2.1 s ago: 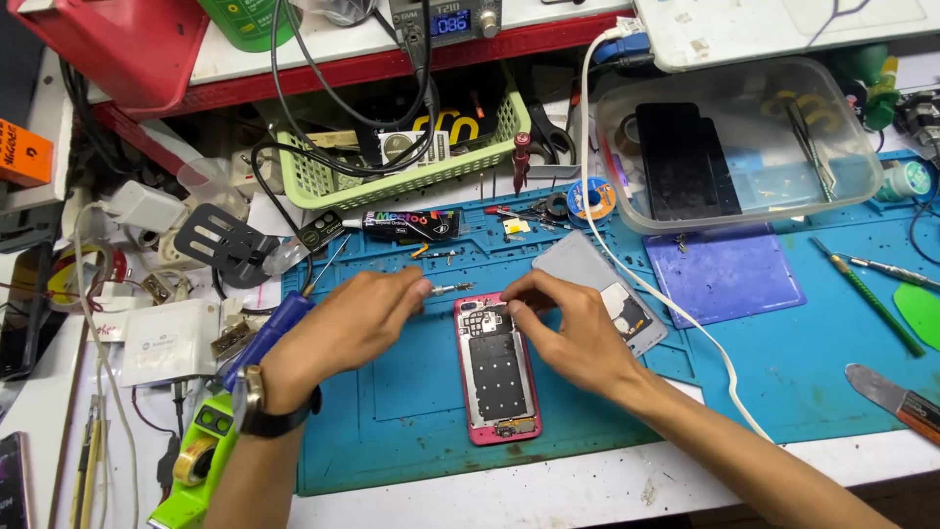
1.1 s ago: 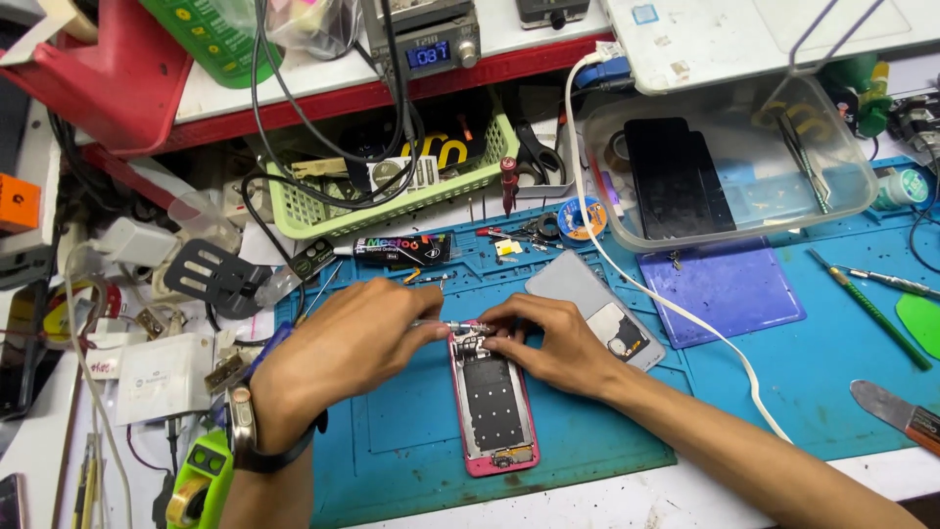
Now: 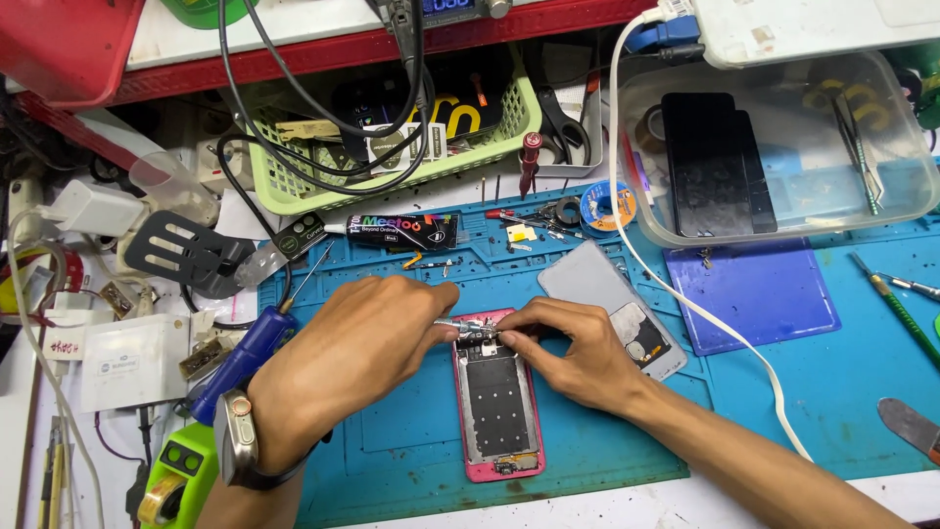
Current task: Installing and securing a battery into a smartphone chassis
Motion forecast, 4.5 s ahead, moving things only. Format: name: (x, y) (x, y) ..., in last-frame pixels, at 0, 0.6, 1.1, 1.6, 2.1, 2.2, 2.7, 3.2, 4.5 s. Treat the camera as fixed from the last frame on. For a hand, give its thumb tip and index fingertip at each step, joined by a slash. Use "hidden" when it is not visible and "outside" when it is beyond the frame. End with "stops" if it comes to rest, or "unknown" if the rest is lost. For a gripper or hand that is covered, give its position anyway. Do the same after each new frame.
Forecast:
small phone circuit board: (473, 329) (474, 329) (478, 330) (479, 329) (482, 332) (484, 331) (495, 336) (510, 341) hidden
left hand: (451, 334)/(431, 326) (458, 333)/(423, 328) (462, 324)/(416, 338) (460, 325)/(415, 339) (470, 331)/(436, 334) (472, 338)/(439, 339) (482, 345)/(457, 349) (486, 350)/(494, 330) (468, 353)/(479, 345)

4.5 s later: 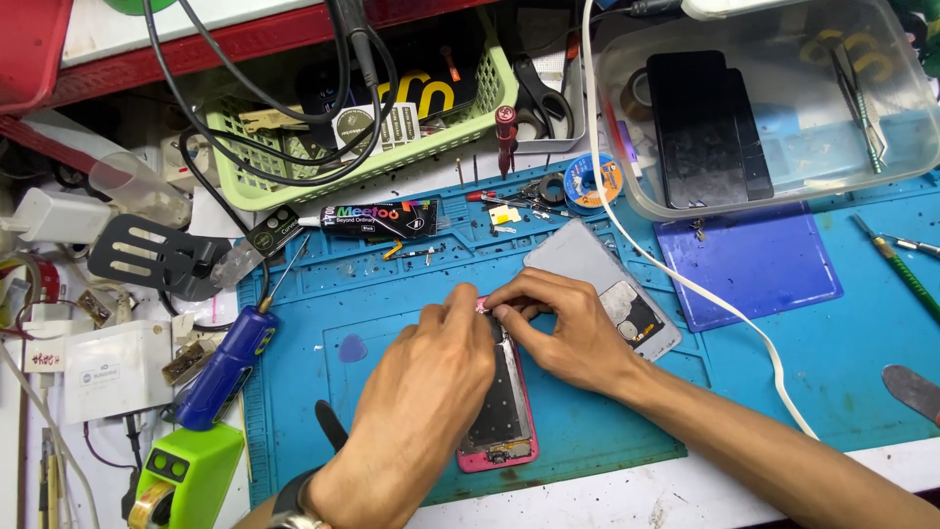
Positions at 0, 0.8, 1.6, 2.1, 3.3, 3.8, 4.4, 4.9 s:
left hand: (449, 344)/(460, 335) (510, 348)/(461, 326) (440, 355)/(468, 330) (442, 337)/(444, 334) (442, 349)/(462, 326) stops
right hand: (499, 309)/(486, 307) (501, 318)/(483, 309) (510, 321)/(494, 317) (509, 320)/(493, 317) (510, 324)/(491, 321) (496, 348)/(490, 333) (495, 352)/(495, 339) (495, 350)/(497, 341)

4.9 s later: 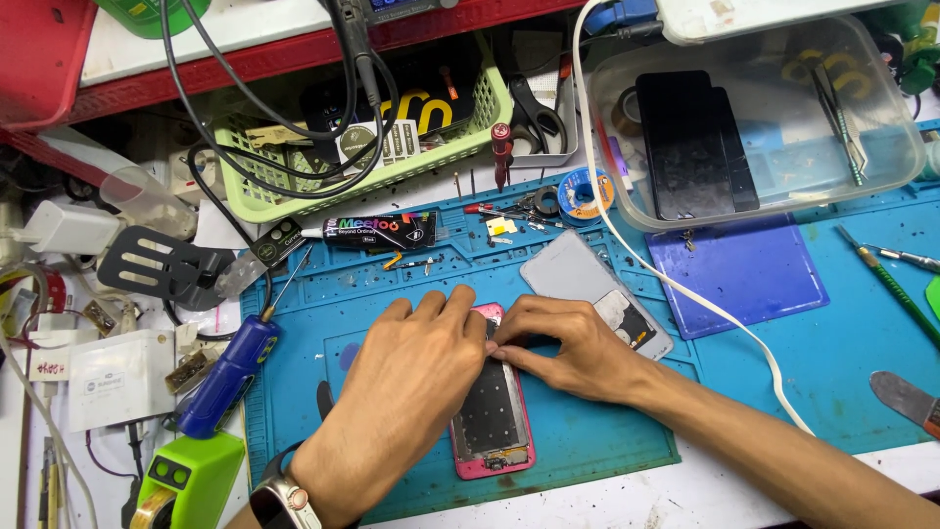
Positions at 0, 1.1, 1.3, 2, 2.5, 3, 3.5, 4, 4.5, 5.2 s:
left hand: (446, 353)/(460, 338) (453, 342)/(450, 335) (462, 341)/(447, 336) (427, 353)/(457, 332) (428, 332)/(450, 325) (418, 351)/(473, 317) (458, 311)/(450, 314) (451, 332)/(474, 319) (449, 309)/(444, 325) (432, 334)/(462, 315)
right hand: (491, 356)/(493, 348) (496, 344)/(498, 341) (496, 347)/(499, 341) (500, 340)/(499, 339) (502, 331)/(501, 322) (502, 331)/(503, 321) (507, 317)/(510, 313) (509, 321)/(509, 312) (502, 333)/(500, 322) (508, 316)/(508, 309)

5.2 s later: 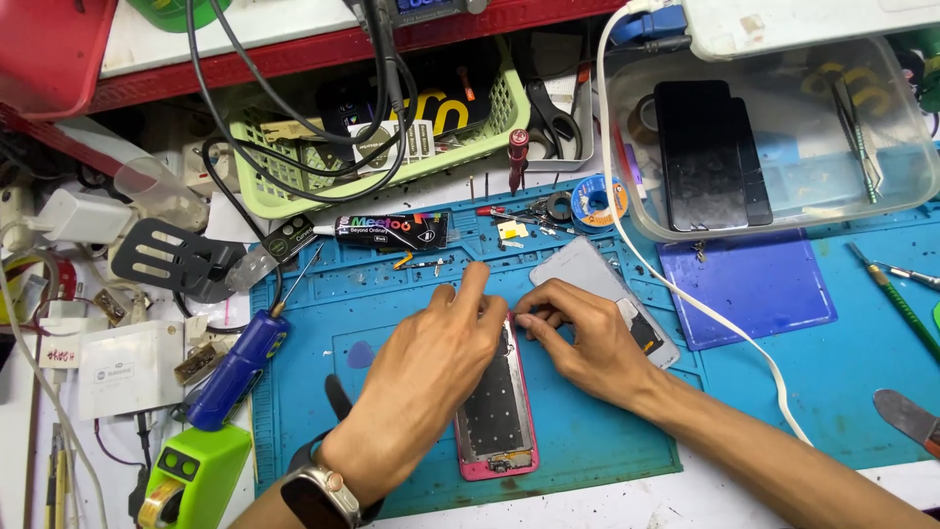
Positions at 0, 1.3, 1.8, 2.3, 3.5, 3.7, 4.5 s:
left hand: (442, 336)/(473, 319) (443, 328)/(474, 323) (449, 340)/(482, 326) (460, 350)/(490, 337) (469, 351)/(501, 345) (527, 362)/(495, 325) (489, 346)/(506, 347)

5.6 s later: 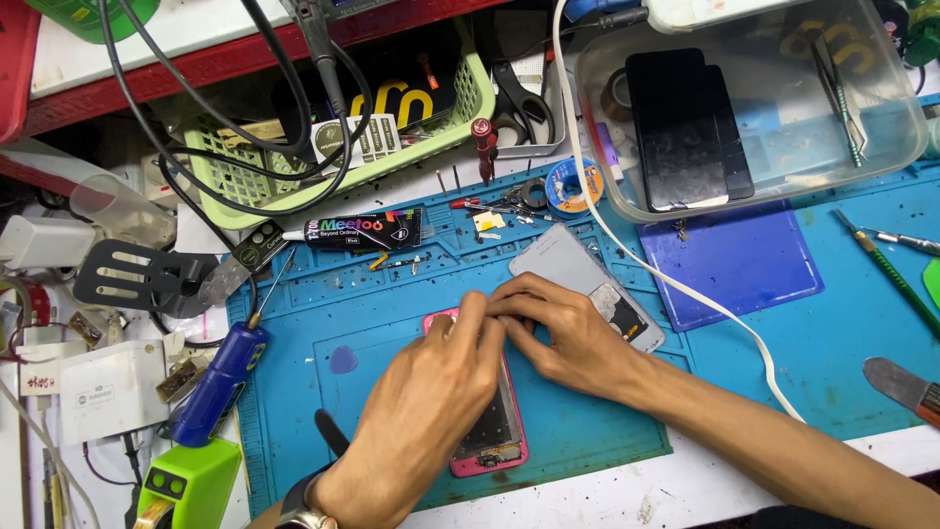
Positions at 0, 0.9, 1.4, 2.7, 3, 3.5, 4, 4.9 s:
left hand: (441, 350)/(471, 349) (501, 343)/(482, 347) (457, 345)/(479, 348) (434, 346)/(451, 336) (426, 348)/(451, 329) (422, 348)/(450, 330) (412, 351)/(448, 332) (407, 356)/(444, 334)
right hand: (505, 318)/(483, 313) (503, 319)/(487, 311) (503, 320)/(487, 312) (489, 341)/(488, 334) (489, 340)/(489, 337) (492, 333)/(488, 330) stops

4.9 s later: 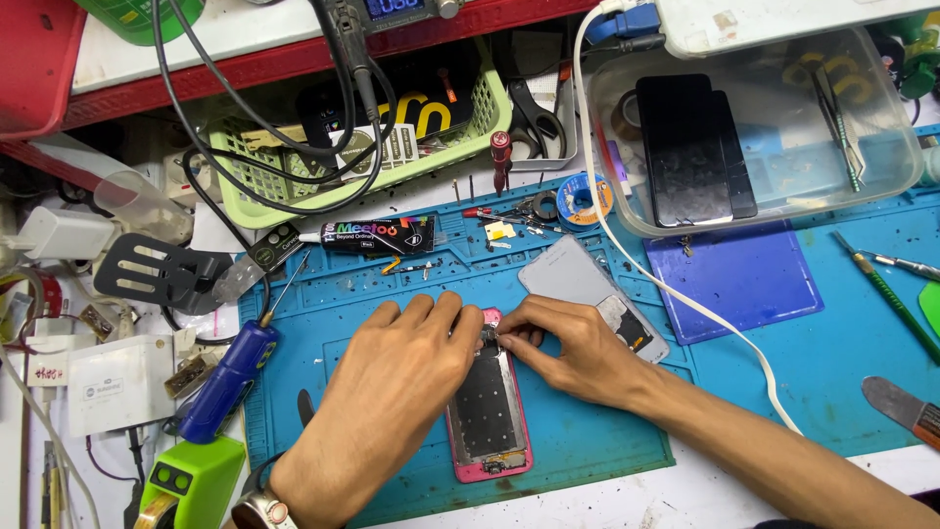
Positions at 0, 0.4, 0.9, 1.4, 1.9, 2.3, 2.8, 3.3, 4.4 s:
left hand: (418, 359)/(456, 338) (431, 353)/(461, 335) (435, 351)/(461, 333) (425, 356)/(459, 337) (419, 361)/(457, 340) (432, 354)/(458, 341) (437, 356)/(460, 342) (410, 348)/(431, 346) (404, 348)/(431, 346)

